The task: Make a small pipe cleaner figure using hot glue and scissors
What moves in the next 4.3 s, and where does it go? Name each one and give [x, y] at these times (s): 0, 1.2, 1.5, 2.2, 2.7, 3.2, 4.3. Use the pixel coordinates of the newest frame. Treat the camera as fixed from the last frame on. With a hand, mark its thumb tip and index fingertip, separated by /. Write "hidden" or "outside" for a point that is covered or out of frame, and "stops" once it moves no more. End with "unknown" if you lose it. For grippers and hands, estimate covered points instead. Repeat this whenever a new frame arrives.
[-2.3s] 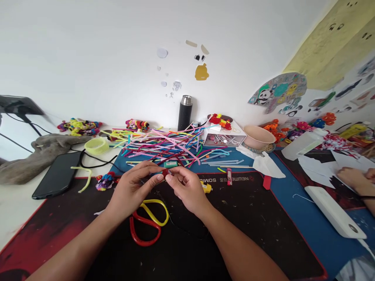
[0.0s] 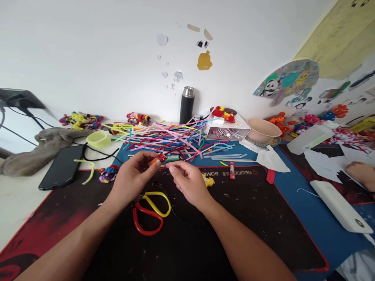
small red, orange and teal pipe cleaner figure: [159, 160] [160, 161] [163, 163] [166, 165] [163, 162] [161, 162] [164, 168]
left hand: [163, 163]/[158, 159] [160, 158]/[160, 156] [167, 164]/[163, 159] [168, 169]/[163, 160] [164, 163]/[162, 158] [161, 160]/[161, 159] [168, 165]/[166, 163]
right hand: [168, 166]/[165, 169] [169, 165]/[174, 168] [173, 162]/[178, 165] [171, 164]/[176, 168] [172, 162]/[177, 168] [176, 158]/[184, 172] [166, 167]/[166, 168]

